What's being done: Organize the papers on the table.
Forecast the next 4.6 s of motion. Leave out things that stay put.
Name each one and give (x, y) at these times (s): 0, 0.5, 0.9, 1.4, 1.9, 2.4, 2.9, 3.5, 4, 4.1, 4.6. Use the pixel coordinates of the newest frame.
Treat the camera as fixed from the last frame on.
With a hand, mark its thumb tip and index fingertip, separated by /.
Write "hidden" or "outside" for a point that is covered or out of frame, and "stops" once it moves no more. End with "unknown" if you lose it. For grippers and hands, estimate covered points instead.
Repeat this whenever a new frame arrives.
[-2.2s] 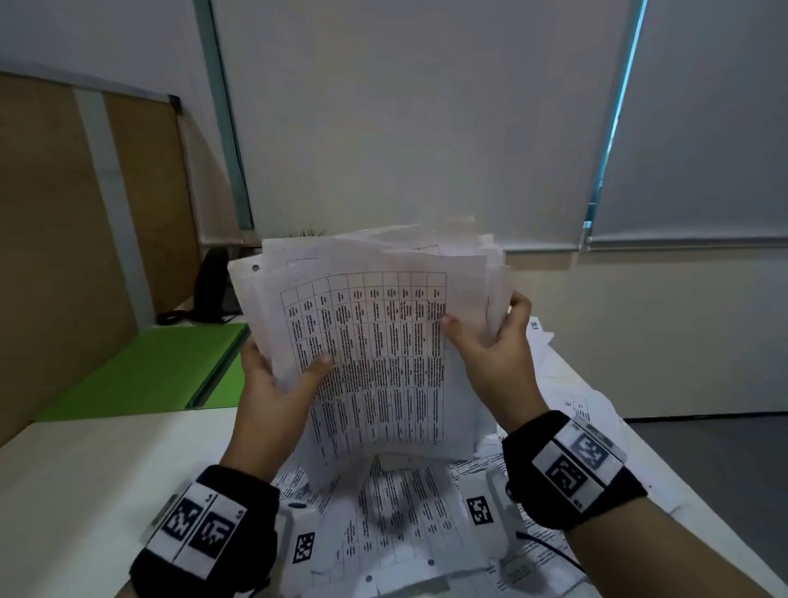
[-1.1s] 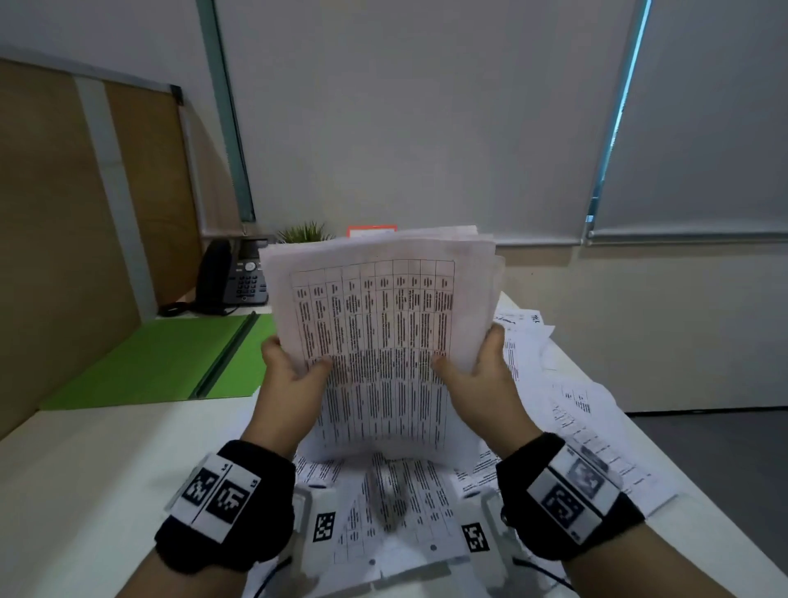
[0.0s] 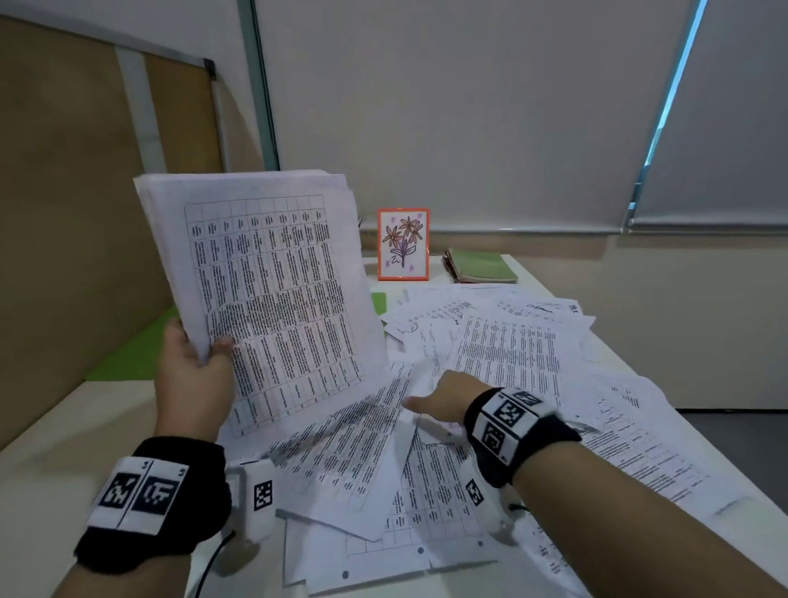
thick stack of printed papers: (271, 308) (270, 315) (277, 318) (284, 322) (387, 340) (379, 344) (377, 346) (357, 350) (340, 354) (333, 361) (375, 347)
sheet with red TASK LIST heading: (351, 446) (349, 449) (392, 407) (531, 247) (441, 350) (422, 342) (415, 346) (391, 351) (363, 356) (353, 368) hidden
sheets marked I.T. and red ADMIN: (517, 358) (517, 358) (517, 358) (517, 358) (517, 358) (517, 358) (518, 364) (539, 314) (502, 229) (457, 250) (395, 322)
left hand: (227, 331)/(217, 310) (220, 339)/(206, 311) (231, 338)/(219, 312) (234, 340)/(237, 322) (321, 335)/(330, 314) (328, 341)/(317, 319) (324, 343)/(314, 325) (307, 351)/(298, 332) (287, 357)/(285, 344) (285, 357)/(286, 340) (299, 356)/(302, 330)
right hand: (401, 393)/(440, 415) (375, 427)/(421, 406) (428, 387)/(445, 327) (563, 283)/(583, 242) (472, 344)/(473, 306) (537, 390)/(577, 361) (529, 418)/(581, 370) (582, 350)/(576, 317) (536, 304)/(559, 273) (502, 317)/(524, 283) (460, 319)/(483, 307)

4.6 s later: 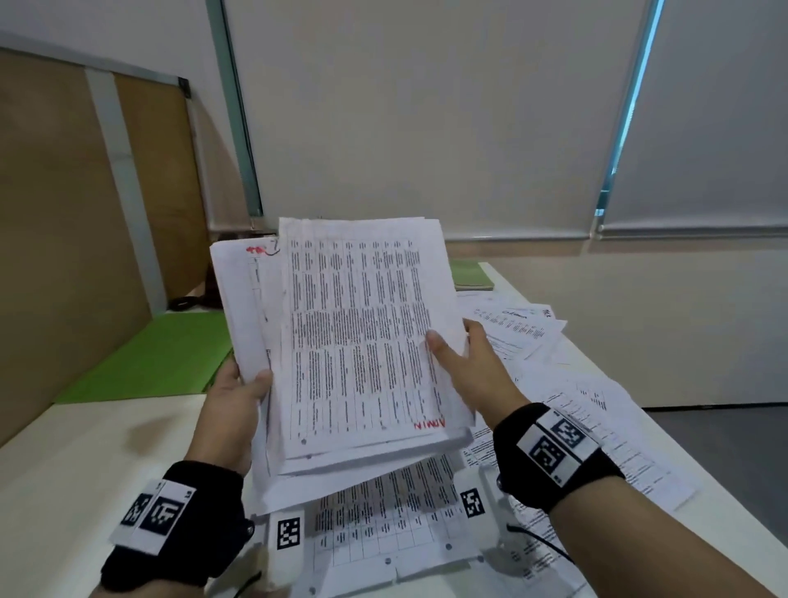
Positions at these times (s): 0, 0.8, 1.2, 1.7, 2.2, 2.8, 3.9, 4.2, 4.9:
thick stack of printed papers: (345, 358) (379, 359) (378, 361) (284, 321) (272, 342) (259, 337) (273, 357) (260, 357) (244, 339)
sheets marked I.T. and red ADMIN: (363, 333) (388, 371) (386, 377) (289, 332) (274, 348) (265, 342) hidden hidden hidden
hole-punched printed sheet: (384, 508) (384, 508) (384, 508) (384, 508) (374, 470) (500, 263) (283, 350) (268, 353) (257, 333)
sheets with black ADMIN label: hidden hidden hidden hidden hidden (360, 491) (360, 491) (351, 496) (426, 333)
left hand: (270, 370)/(273, 343) (328, 359)/(298, 322) (331, 370)/(304, 342) (235, 345)/(217, 326) (225, 363)/(212, 341) (207, 356)/(197, 337) (220, 373)/(205, 348) (204, 377)/(189, 353) (191, 364)/(176, 343)
right hand: (426, 328)/(451, 315) (438, 338)/(471, 312) (440, 343)/(466, 329) (415, 424)/(437, 377) (419, 430)/(439, 383) (536, 287)/(544, 276) (386, 433)/(426, 386) (365, 465)/(401, 385) (467, 327)/(468, 323)

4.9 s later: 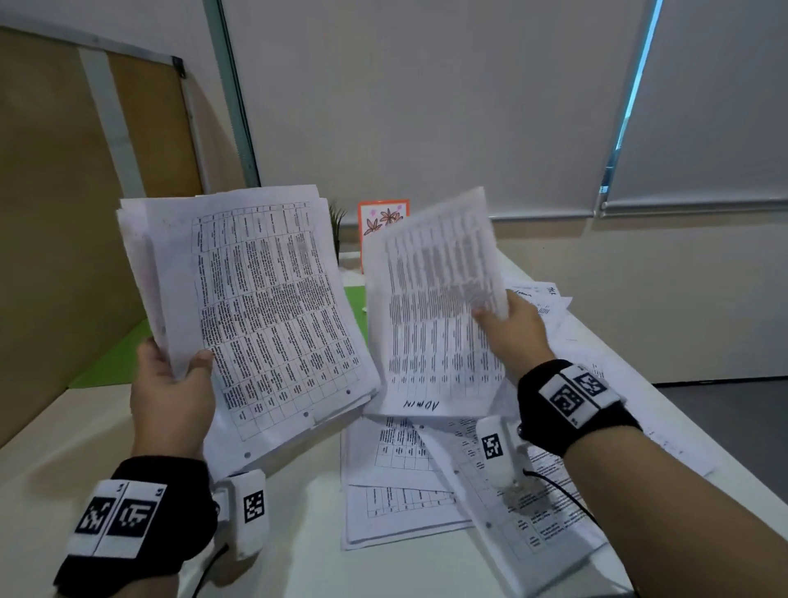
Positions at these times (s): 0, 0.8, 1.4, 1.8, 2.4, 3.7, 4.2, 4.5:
thick stack of printed papers: (256, 318) (254, 309) (370, 299) (391, 324) (402, 325) (396, 298) (392, 304) (377, 303)
sheets with black ADMIN label: (437, 308) (456, 241) (429, 259) (401, 323) (412, 324) (417, 298) (412, 304) (398, 300)
hole-punched sheets with printed tables: (542, 487) (542, 487) (542, 487) (542, 487) (542, 487) (558, 459) (541, 445) (562, 368)
left hand: (205, 343)/(190, 323) (240, 342)/(225, 321) (332, 309)/(319, 288) (336, 320)/(289, 293) (349, 348)/(323, 329) (353, 323)/(337, 293) (352, 328)/(337, 301) (342, 326)/(323, 297)
right hand: (475, 303)/(477, 299) (497, 267)/(485, 273) (474, 282)/(487, 263) (460, 292)/(495, 263) (466, 308)/(479, 292) (604, 408)/(630, 374) (587, 404)/(622, 392) (620, 336)/(620, 326)

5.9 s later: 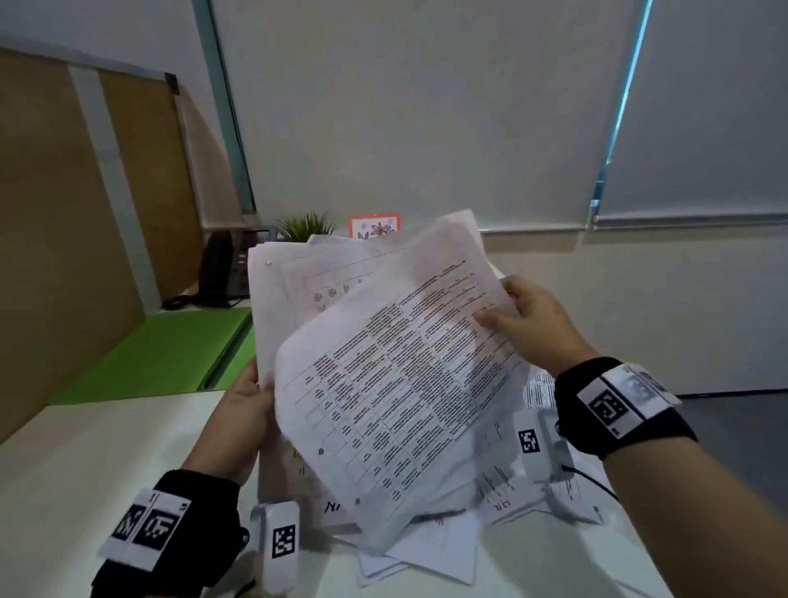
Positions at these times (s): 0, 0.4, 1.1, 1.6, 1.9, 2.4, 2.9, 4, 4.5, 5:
thick stack of printed papers: (332, 358) (344, 371) (370, 423) (374, 431) (372, 438) (365, 436) (361, 432) (397, 345) (403, 319) (406, 350)
hole-punched sheets with printed tables: (400, 376) (385, 401) (386, 411) (391, 395) (397, 365) (368, 393) (362, 414) (394, 348) (407, 324) (407, 356)
left hand: (297, 380)/(303, 348) (313, 388)/(320, 367) (333, 391)/(329, 396) (320, 366)/(333, 377) (323, 425)/(313, 399) (306, 408)/(305, 390) (319, 422)/(310, 398) (314, 315)/(283, 284) (336, 311)/(301, 274) (354, 350)/(327, 323)
right hand: (477, 310)/(477, 295) (461, 334)/(461, 328) (448, 367)/(447, 364) (474, 369)/(467, 364) (492, 342)/(485, 332) (444, 397)/(465, 322) (439, 470)/(417, 411) (467, 303)/(501, 265) (472, 285)/(507, 264) (458, 336)/(491, 309)

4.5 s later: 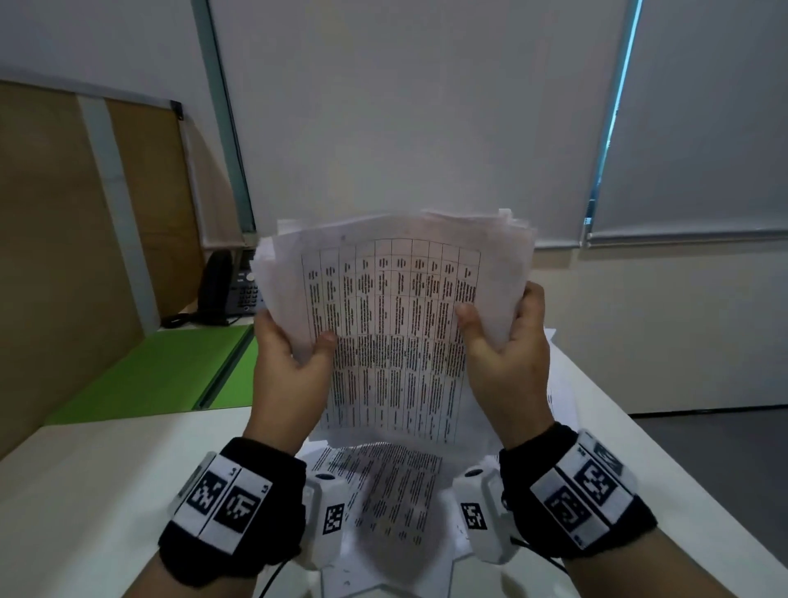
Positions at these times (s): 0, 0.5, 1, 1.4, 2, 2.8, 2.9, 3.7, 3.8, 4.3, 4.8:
thick stack of printed papers: (394, 339) (398, 368) (404, 375) (406, 377) (393, 359) (253, 321) (249, 325) (217, 345) (224, 347) (329, 364) (382, 335)
hole-punched sheets with printed tables: (394, 345) (396, 376) (404, 381) (406, 384) (393, 365) (258, 325) (254, 329) (224, 349) (230, 352) hidden hidden
loose bunch of printed sheets: (392, 506) (392, 506) (392, 506) (392, 506) (392, 506) (392, 506) (355, 490) (443, 370) (446, 350) (384, 351) (372, 357)
left hand: (329, 331)/(295, 294) (347, 369)/(321, 342) (383, 282)/(355, 173) (389, 308)/(388, 233) (328, 357)/(311, 328) (211, 349)/(191, 323) (208, 353)/(188, 327) (180, 373)/(165, 350) (186, 373)/(170, 351) (284, 379)/(281, 345) (289, 335)/(315, 330)
right hand: (460, 305)/(493, 285) (448, 355)/(480, 328) (453, 359)/(464, 332) (455, 360)/(458, 341) (463, 338)/(473, 315) (417, 444)/(460, 392) (411, 456)/(458, 398) (514, 337)/(514, 316) (523, 326)/(525, 303) (455, 327)/(463, 310) (453, 341)/(477, 302)

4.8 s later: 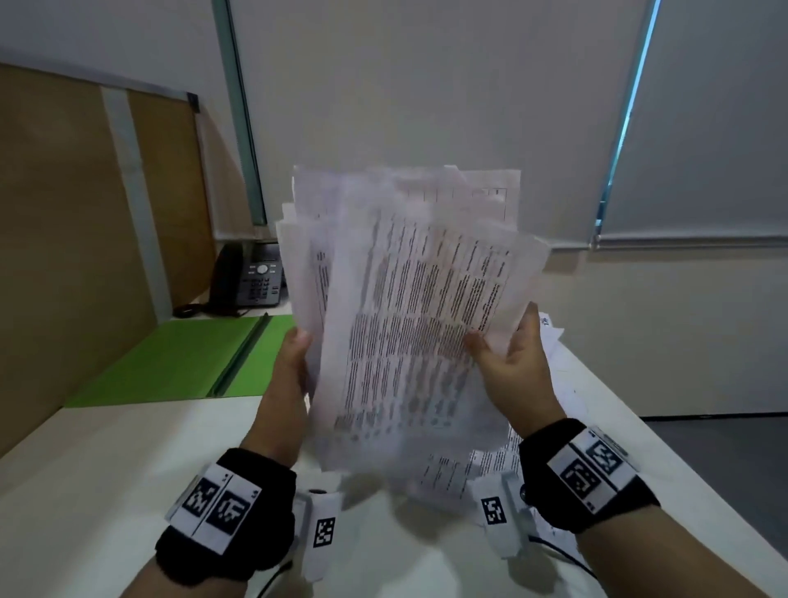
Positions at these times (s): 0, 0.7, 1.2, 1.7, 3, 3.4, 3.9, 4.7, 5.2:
thick stack of printed papers: (400, 327) (416, 364) (415, 346) (410, 357) (370, 354) (347, 347) (332, 354) (421, 329) (420, 357)
loose bunch of printed sheets: (412, 339) (434, 366) (445, 345) (445, 360) (391, 355) (365, 345) hidden hidden hidden
sheets with black TASK LIST heading: (486, 462) (486, 462) (486, 462) (486, 462) (500, 438) (530, 350) (494, 313) (480, 321) (451, 356)
left hand: (314, 323)/(334, 321) (357, 355)/(327, 329) (351, 337)/(338, 322) (352, 366)/(346, 340) (318, 366)/(315, 351) (299, 361)/(291, 340) (307, 363)/(304, 339) (353, 348)/(346, 324) (363, 348)/(342, 328)
right hand: (469, 336)/(493, 298) (473, 340)/(501, 311) (472, 330)/(492, 311) (464, 376)/(479, 347) (513, 440)/(575, 394) (558, 332)/(568, 313) (528, 307)/(530, 291) (488, 325)/(534, 297) (489, 333)/(507, 324)

